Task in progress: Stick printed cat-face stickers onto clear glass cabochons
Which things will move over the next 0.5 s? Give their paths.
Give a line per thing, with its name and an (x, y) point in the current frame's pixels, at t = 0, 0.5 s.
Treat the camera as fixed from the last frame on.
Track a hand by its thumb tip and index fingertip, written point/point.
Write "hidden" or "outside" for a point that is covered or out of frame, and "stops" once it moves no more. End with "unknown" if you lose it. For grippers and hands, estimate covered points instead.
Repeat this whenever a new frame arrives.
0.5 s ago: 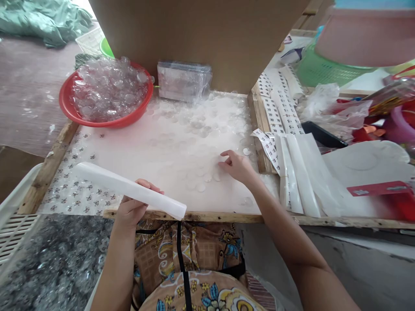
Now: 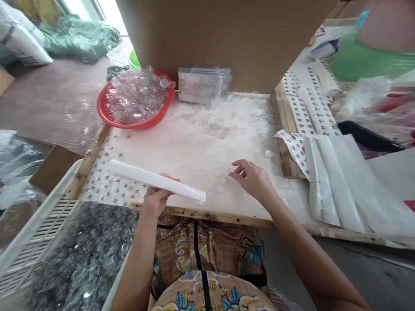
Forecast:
white sticker sheet strip: (158, 181) (147, 209)
left hand: (170, 188)/(170, 179) (169, 197)/(176, 192)
right hand: (230, 173)/(230, 168) (199, 191)/(196, 185)

